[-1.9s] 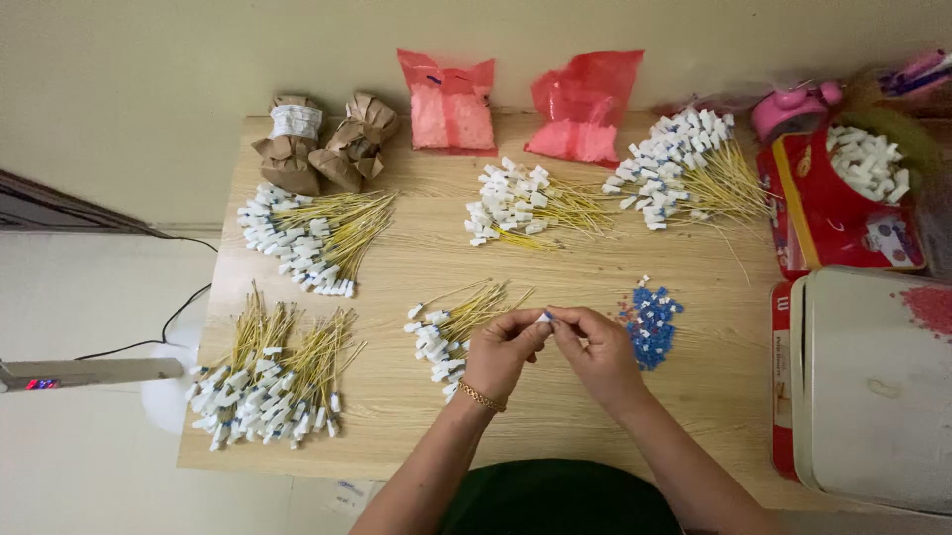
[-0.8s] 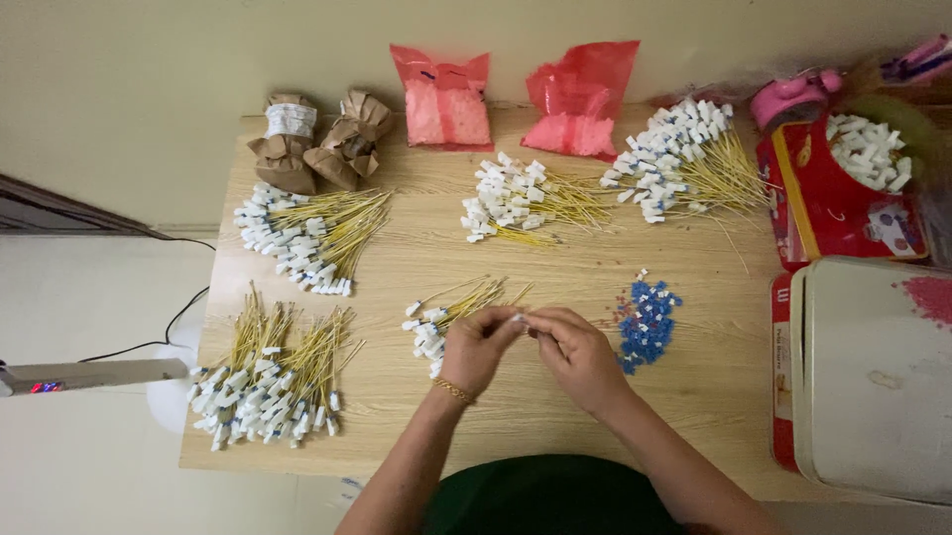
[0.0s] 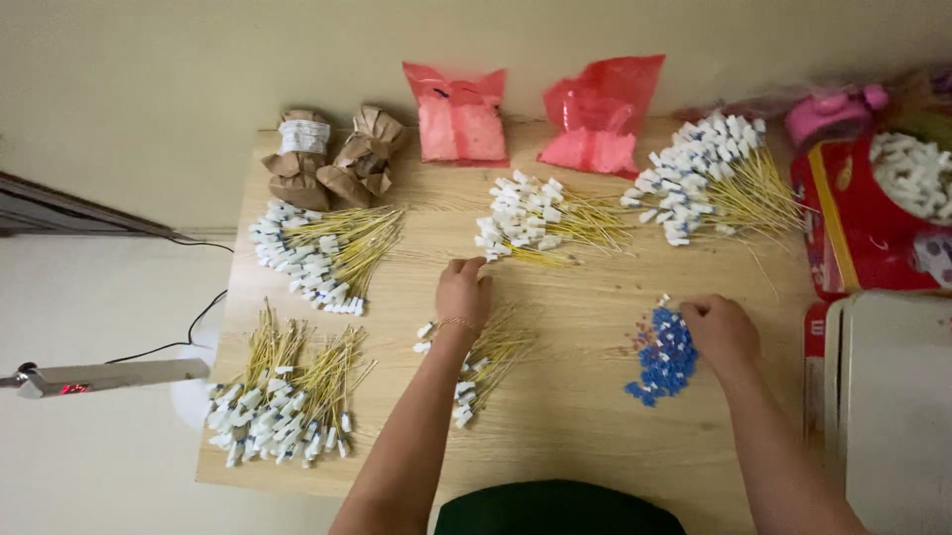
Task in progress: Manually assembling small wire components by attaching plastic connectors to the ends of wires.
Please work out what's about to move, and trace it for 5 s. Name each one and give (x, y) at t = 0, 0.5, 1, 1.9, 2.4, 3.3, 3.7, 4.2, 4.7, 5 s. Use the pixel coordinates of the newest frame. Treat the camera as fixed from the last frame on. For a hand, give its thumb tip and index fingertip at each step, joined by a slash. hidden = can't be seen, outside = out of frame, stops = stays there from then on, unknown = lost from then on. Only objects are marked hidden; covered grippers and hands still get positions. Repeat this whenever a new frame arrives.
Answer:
small bundle of yellow wires with white and blue connectors: (485, 357) (485, 357) (485, 357) (485, 357) (485, 357) (485, 357) (479, 362) (454, 337) (440, 327) (437, 316)
yellow wire with white connector: (489, 260) (498, 269) (556, 334) (567, 355) (565, 349) (424, 330) hidden hidden hidden hidden
left hand: (489, 281)/(484, 261) (505, 286)/(497, 272) (551, 349)/(552, 331) (573, 371)/(570, 350) (566, 363)/(566, 344) (438, 350)/(438, 348) (513, 401)/(484, 322) (471, 351)/(458, 316) (459, 340)/(436, 309) (453, 336)/(425, 307)
right hand: (682, 307)/(690, 325) (696, 308)/(705, 306) (587, 345)/(579, 328) (580, 351)/(572, 345) (576, 353)/(569, 348) (572, 389)/(573, 359) (528, 404)/(529, 380) (482, 391)/(483, 391) (531, 406)/(542, 348) (606, 370)/(632, 322)

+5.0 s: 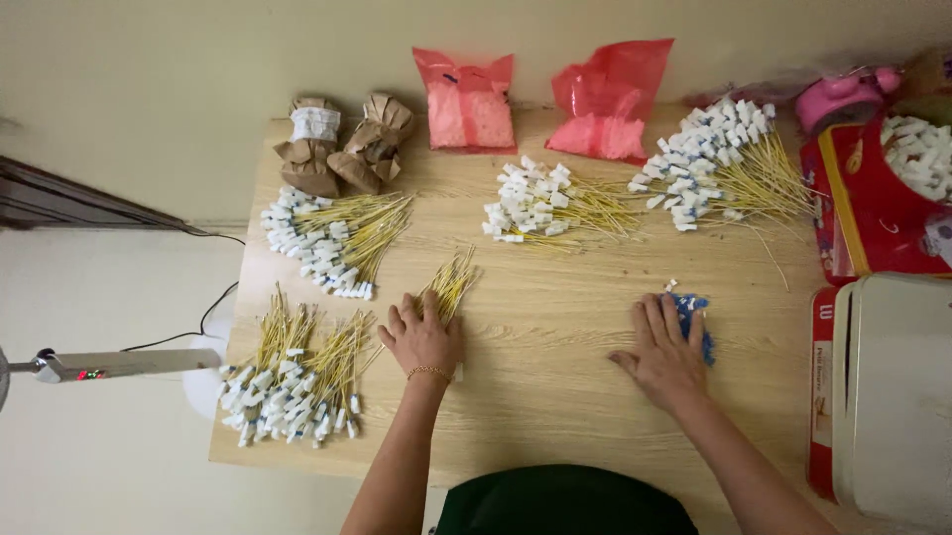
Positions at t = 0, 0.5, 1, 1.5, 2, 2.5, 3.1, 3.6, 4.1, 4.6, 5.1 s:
small bundle of yellow wires with white and blue connectors: (443, 300) (428, 307) (428, 307) (428, 307) (437, 310) (435, 314) stops
bundle of yellow wires with plain white connectors: (549, 204) (569, 197) (547, 209) (561, 282) (561, 303) stops
yellow wire with white connector: hidden hidden hidden hidden hidden hidden hidden hidden (526, 364) (554, 362) (557, 362)
left hand: (459, 321)/(430, 293) (555, 228)/(553, 183) (566, 221)/(551, 180) (577, 300)/(564, 253) (468, 305)/(478, 294) (468, 319)/(465, 312) (494, 348)/(496, 334) (503, 360)/(505, 354) (525, 378)/(519, 364) (545, 392)/(542, 379) (546, 400)/(546, 380)
right hand: (612, 354)/(637, 307) (641, 349)/(661, 306) (682, 352)/(703, 327) (709, 353)/(717, 326) (713, 307)/(713, 293) (714, 319)/(718, 304) (722, 318)/(723, 305) (718, 388)/(719, 377) (670, 400)/(670, 391) (643, 397)/(651, 392) (581, 394)/(573, 376)

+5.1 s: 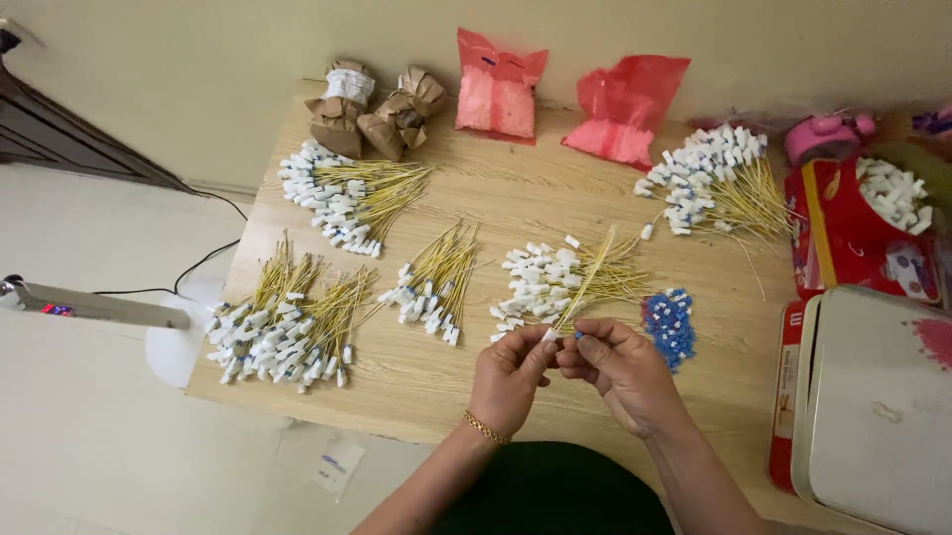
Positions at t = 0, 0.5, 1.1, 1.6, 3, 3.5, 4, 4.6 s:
yellow wire with white connector: (562, 320) (572, 327) (574, 329) (577, 332) (585, 349) (567, 379) stops
yellow wire with white connector: hidden hidden hidden hidden hidden hidden (537, 332) (569, 336)
left hand: (550, 347)/(551, 332) (563, 349)/(560, 332) (562, 353)/(560, 336) (573, 358)/(568, 342) (564, 360)/(570, 351) (524, 365)/(519, 350) (537, 347)/(537, 338) (553, 354)/(554, 339)
right hand: (585, 341)/(579, 325) (591, 341)/(590, 329) (593, 341)/(585, 323) (583, 344)/(578, 330) (577, 367)/(569, 350) (675, 380)/(687, 374) (668, 386)/(686, 383) (664, 375)/(668, 373)

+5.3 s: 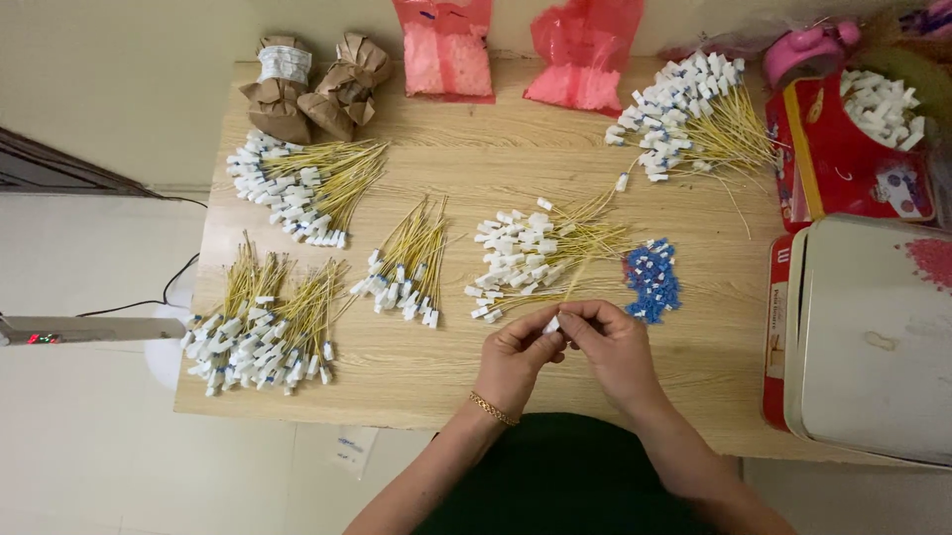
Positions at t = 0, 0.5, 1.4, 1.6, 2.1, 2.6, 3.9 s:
yellow wire with white connector: (559, 312) (559, 315) (525, 349) (530, 351) (530, 351) (530, 351) hidden
yellow wire with white connector: hidden hidden hidden (511, 307) (510, 309) (528, 298) (565, 315)
left hand: (558, 337)/(554, 309) (553, 338)/(547, 316) (513, 363)/(518, 347) (497, 336)/(500, 321) (496, 325)/(493, 316) (512, 318)/(511, 302) (558, 342)/(549, 321)
right hand: (557, 316)/(557, 311) (562, 329)/(552, 311) (637, 336)/(651, 332) (636, 333)/(648, 333) (617, 333)/(623, 327) (619, 325)/(628, 321) (574, 321)/(569, 314)

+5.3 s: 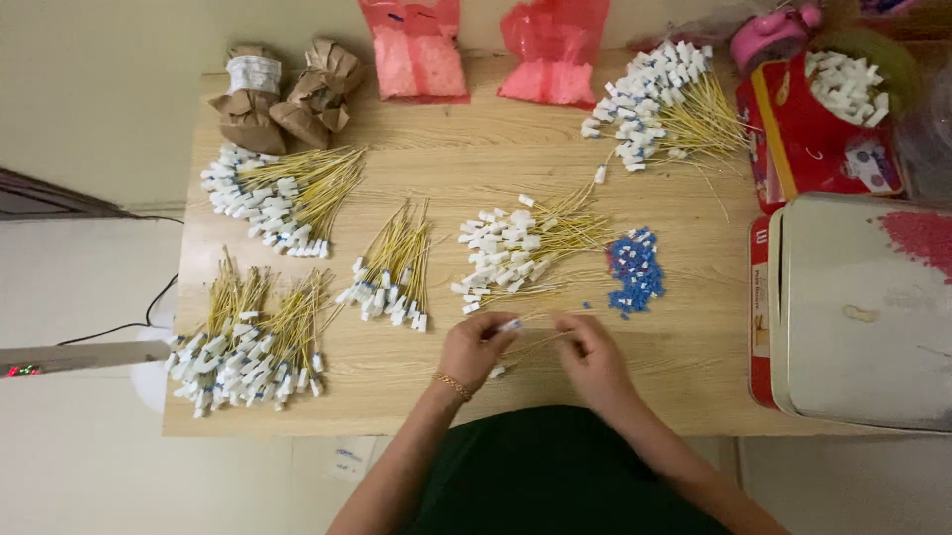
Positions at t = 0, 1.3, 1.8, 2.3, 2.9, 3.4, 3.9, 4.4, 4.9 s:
yellow wire with white connector: (524, 320) (520, 350) hidden hidden hidden hidden hidden hidden hidden
yellow wire with white connector: hidden (492, 305) (529, 298) (548, 314) (544, 311) (540, 313) (517, 348) hidden hidden
yellow wire with white connector: hidden hidden hidden hidden hidden hidden hidden (497, 301) (509, 323)
left hand: (518, 338)/(512, 321) (495, 321)/(491, 308) (524, 321)/(519, 308) (549, 337)/(543, 318) (540, 329)/(539, 310) (537, 328)/(537, 311) (504, 354)/(499, 339) (494, 315)/(493, 300) (497, 336)/(493, 328)
right hand: (561, 342)/(557, 321) (585, 303)/(593, 299) (563, 326)/(566, 313) (550, 324)/(551, 312) (541, 322)/(539, 311) (547, 339)/(538, 311) (627, 324)/(642, 325) (620, 342)/(626, 337) (556, 337)/(556, 323)

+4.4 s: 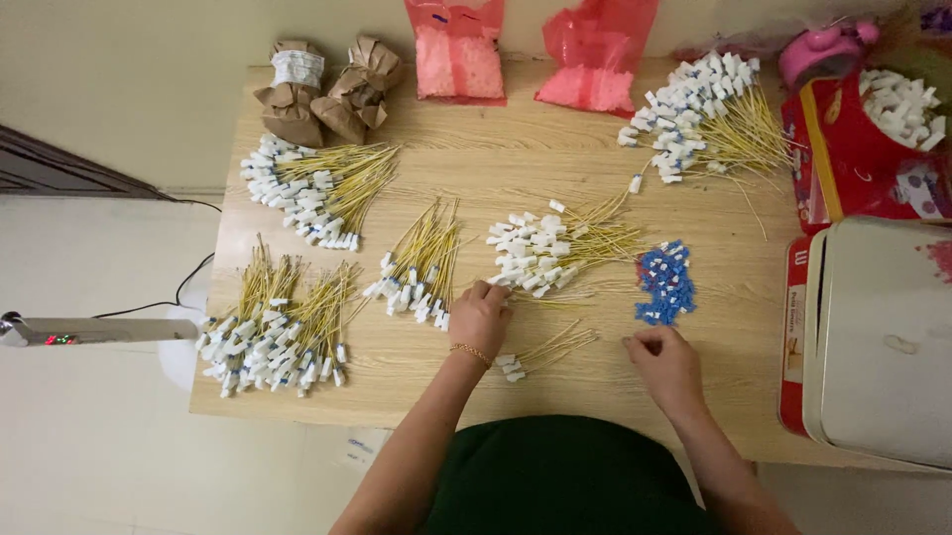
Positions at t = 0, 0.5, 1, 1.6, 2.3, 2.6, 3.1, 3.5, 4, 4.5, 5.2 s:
yellow wire with white connector: (510, 299) (521, 321) (558, 315) (561, 321) (560, 318) (564, 317) (519, 350) hidden hidden hidden hidden
yellow wire with white connector: hidden (494, 294) (494, 294) (494, 294) (494, 294) (494, 294) (494, 294) (484, 295) (511, 310) (561, 319) (566, 329)
left hand: (506, 312)/(506, 298) (509, 334)/(505, 326) (542, 334)/(542, 322) (554, 338)/(552, 327) (550, 331)/(556, 320) (550, 328)/(558, 319) (501, 358)/(498, 348) (487, 305)/(487, 293) (507, 325)/(500, 314) (560, 345)/(555, 319) (571, 352)/(564, 324)
right hand: (633, 345)/(640, 341) (569, 337)/(569, 323) (566, 335)/(562, 323) (571, 336)/(566, 321) (561, 338)/(552, 317) (557, 343)/(548, 315) (641, 330)/(646, 320) (634, 324)/(637, 319) (594, 329)/(600, 315) (562, 327)/(562, 315) (566, 332)/(576, 318)

